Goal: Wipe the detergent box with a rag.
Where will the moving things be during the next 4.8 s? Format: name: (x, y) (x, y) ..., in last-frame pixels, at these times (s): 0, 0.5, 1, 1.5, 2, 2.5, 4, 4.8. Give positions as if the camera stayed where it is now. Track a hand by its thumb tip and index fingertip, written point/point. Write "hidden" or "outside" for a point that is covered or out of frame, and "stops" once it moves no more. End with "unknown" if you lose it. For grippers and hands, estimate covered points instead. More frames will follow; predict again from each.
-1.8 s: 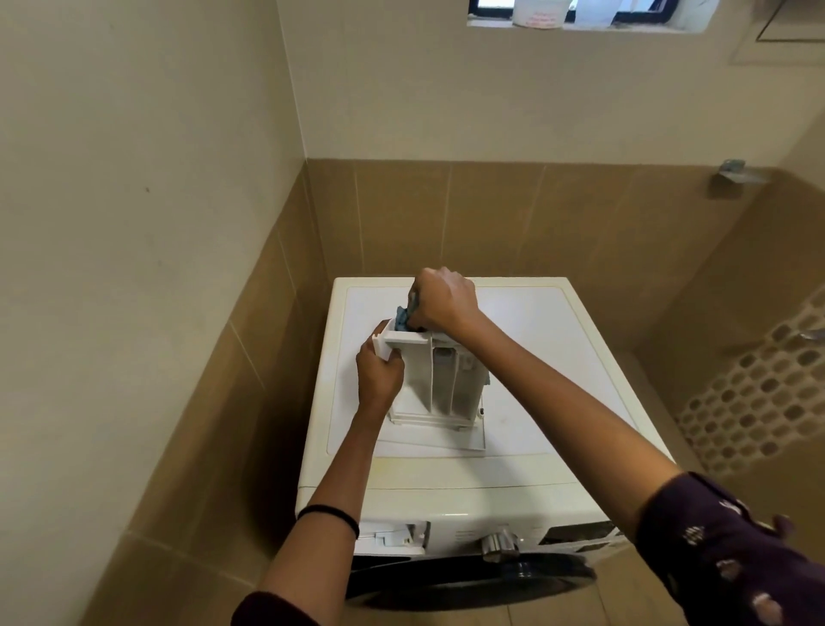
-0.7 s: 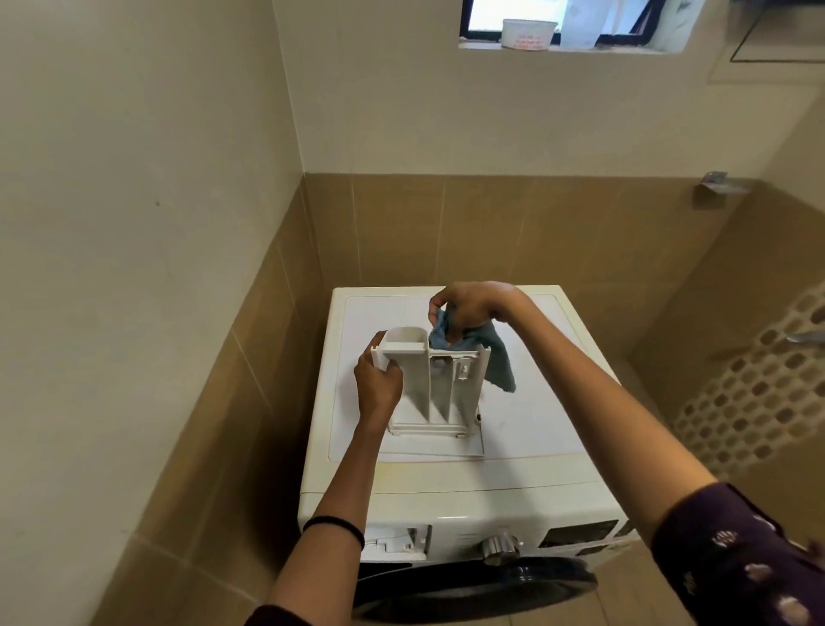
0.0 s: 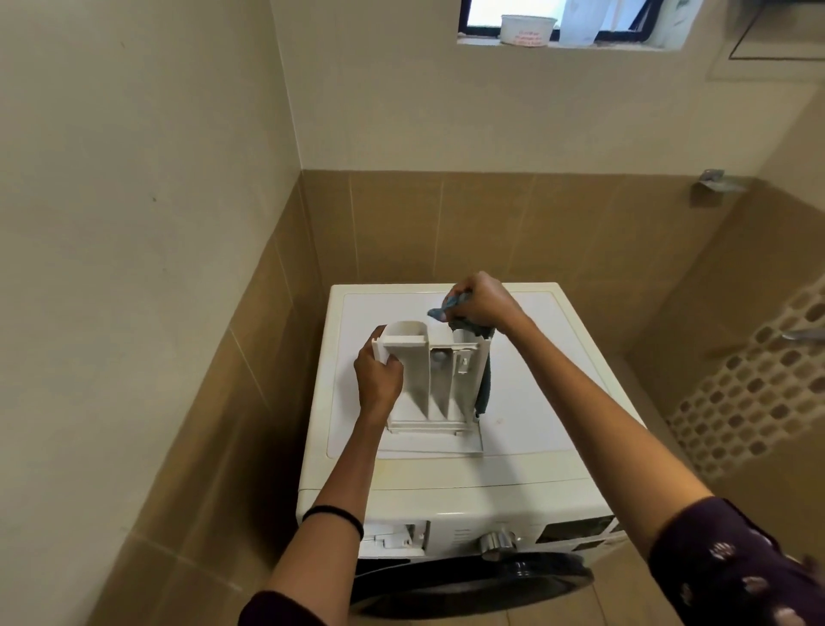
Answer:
white detergent drawer: (433, 385) (435, 384) (437, 384) (435, 384) (434, 383) (436, 382) (471, 334) (459, 346)
blue rag: (472, 328) (515, 353) (509, 367) (499, 373) (499, 373) (503, 373) (556, 376) (530, 311)
left hand: (403, 352)/(382, 332) (405, 353)/(385, 330) (407, 353)/(390, 326) (407, 352)/(389, 327) (406, 351)/(387, 329) (407, 352)/(390, 325) (403, 326)/(401, 327) (417, 298)/(408, 323)
right hand: (437, 320)/(442, 312) (461, 336)/(464, 337) (464, 320)/(461, 306) (462, 316)/(454, 318) (464, 325)/(459, 321) (466, 333)/(469, 333) (526, 327)/(525, 321) (458, 314)/(455, 319)

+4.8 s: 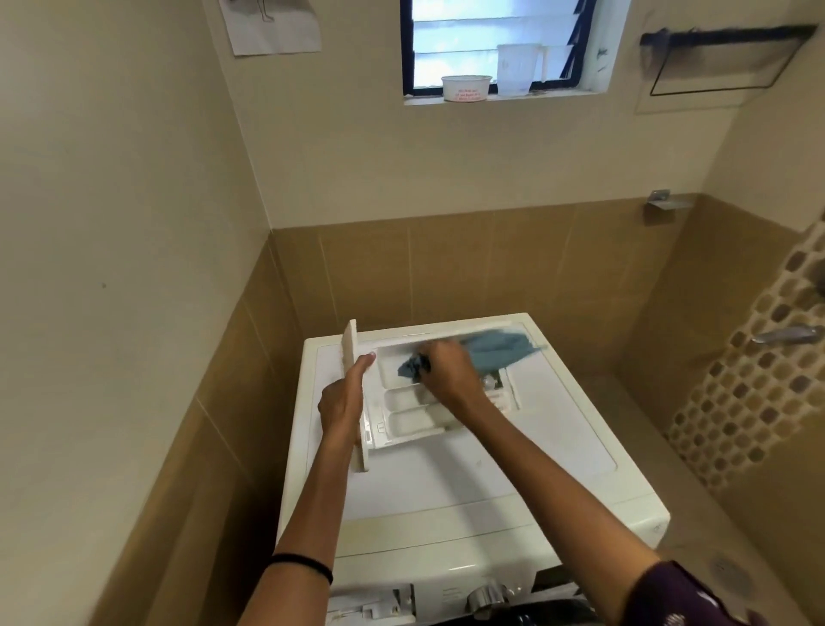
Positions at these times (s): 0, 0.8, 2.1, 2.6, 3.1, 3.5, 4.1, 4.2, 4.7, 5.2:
white detergent drawer: (420, 394) (451, 390) (412, 394) (417, 407) (396, 413) (382, 422) (371, 425) (368, 425) (366, 417) (372, 422)
blue rag: (487, 351) (469, 359) (406, 379) (428, 383) (488, 352) (507, 343) (414, 431) (404, 437) (388, 441) (440, 445)
left hand: (372, 351)/(369, 376) (380, 349)/(376, 383) (356, 357)/(358, 381) (360, 380)/(365, 398) (340, 386)/(331, 410) (329, 403)/(317, 432) (333, 416)/(323, 440) (332, 422)/(318, 442) (348, 431)/(309, 424) (350, 431)/(310, 420)
right hand: (417, 361)/(416, 366) (417, 353)/(420, 346) (428, 379)/(417, 379) (437, 375)/(431, 367) (487, 331)/(481, 329) (536, 328)/(511, 325) (434, 413)/(414, 413) (422, 423)/(407, 424) (390, 452)/(381, 447) (448, 415)/(445, 415)

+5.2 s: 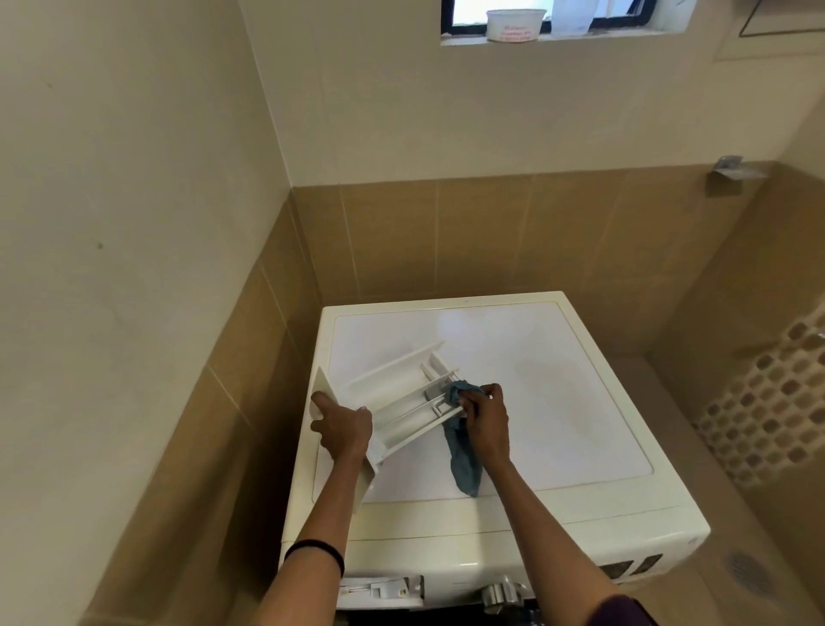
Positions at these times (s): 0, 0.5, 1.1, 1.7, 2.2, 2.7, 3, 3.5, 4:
white detergent drawer: (389, 410) (392, 399) (395, 454) stops
blue rag: (460, 432) (494, 379) (514, 370) (520, 380) (613, 425) (634, 422) (747, 408) (788, 388) outside
left hand: (366, 412)/(324, 397) (353, 401)/(315, 388) (428, 326)/(425, 318) (496, 327)/(481, 338) (594, 371)/(601, 406) (808, 358)/outside outside (704, 258)/(730, 259) outside
right hand: (471, 401)/(468, 401) (516, 350)/(504, 349) (533, 331)/(515, 331) (579, 331)/(557, 338) (647, 348)/(660, 334) (704, 405)/(698, 342) (794, 428)/(774, 406) outside outside

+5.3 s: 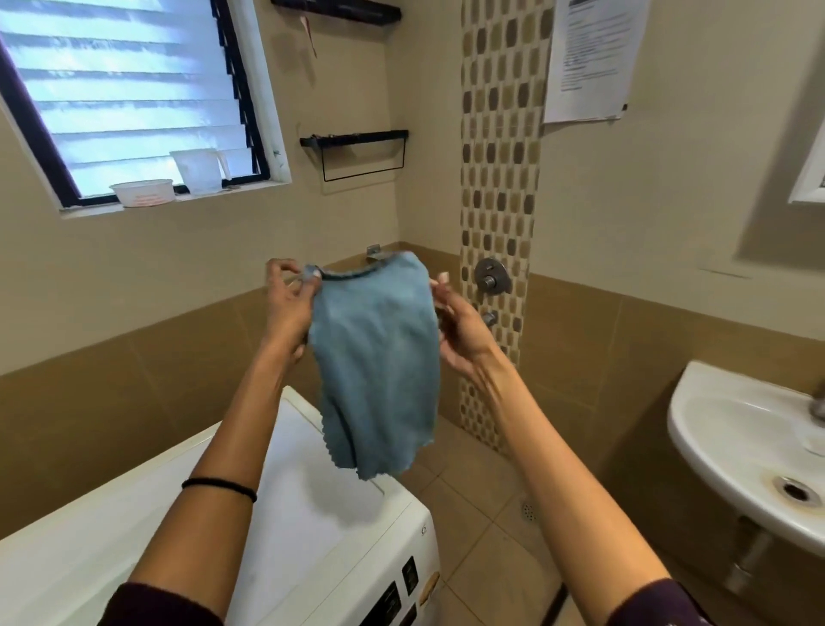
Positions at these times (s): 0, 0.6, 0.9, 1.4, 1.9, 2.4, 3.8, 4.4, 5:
blue rag: (375, 361) (428, 417) (447, 400) (432, 394) (482, 382) (620, 354) outside outside outside
left hand: (316, 269)/(302, 267) (384, 392)/(383, 380) (412, 367)/(442, 395) (416, 368)/(405, 375) (450, 353)/(450, 354) (594, 351)/(568, 295) outside outside outside
right hand: (421, 277)/(402, 290) (424, 370)/(419, 371) (447, 365)/(442, 366) (476, 379)/(478, 379) (540, 345)/(535, 349) (655, 385)/(697, 323) outside outside outside

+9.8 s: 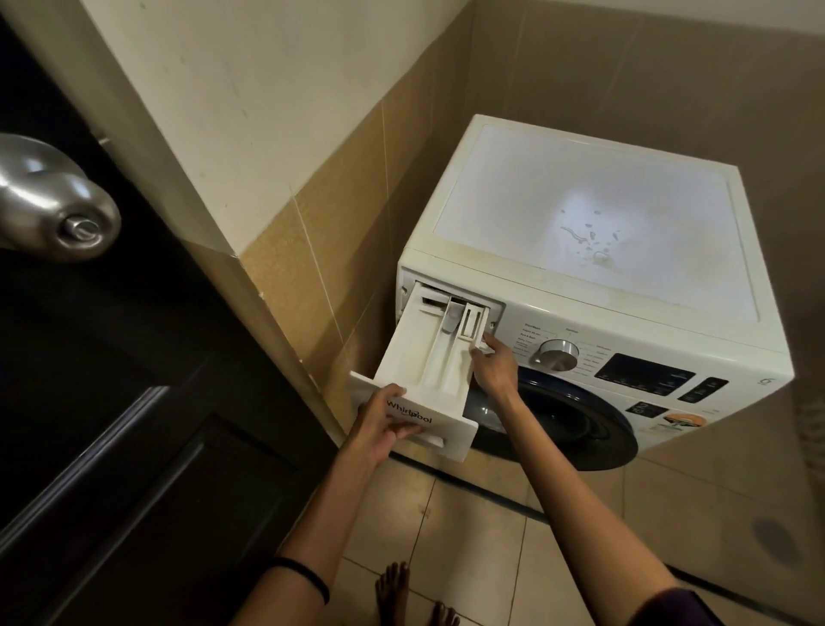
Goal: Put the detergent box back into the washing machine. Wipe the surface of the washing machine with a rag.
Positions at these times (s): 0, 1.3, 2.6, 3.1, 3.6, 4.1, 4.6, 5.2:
white detergent drawer: (432, 361) (441, 308) (437, 331) (445, 295) (445, 301) (438, 329) (442, 306) (458, 299)
left hand: (409, 394)/(403, 395) (428, 313)/(431, 311) (411, 341)/(417, 345) (430, 287)/(436, 295) (430, 291)/(437, 299) (414, 335)/(421, 340) (424, 304)/(430, 312) (471, 230)/(468, 245)
right hand: (474, 349)/(481, 332) (465, 312)/(513, 258) (452, 347)/(488, 265) (472, 293)/(494, 236) (494, 279)/(480, 263) (452, 318)/(479, 257) (458, 309)/(478, 256) (535, 237)/(539, 222)

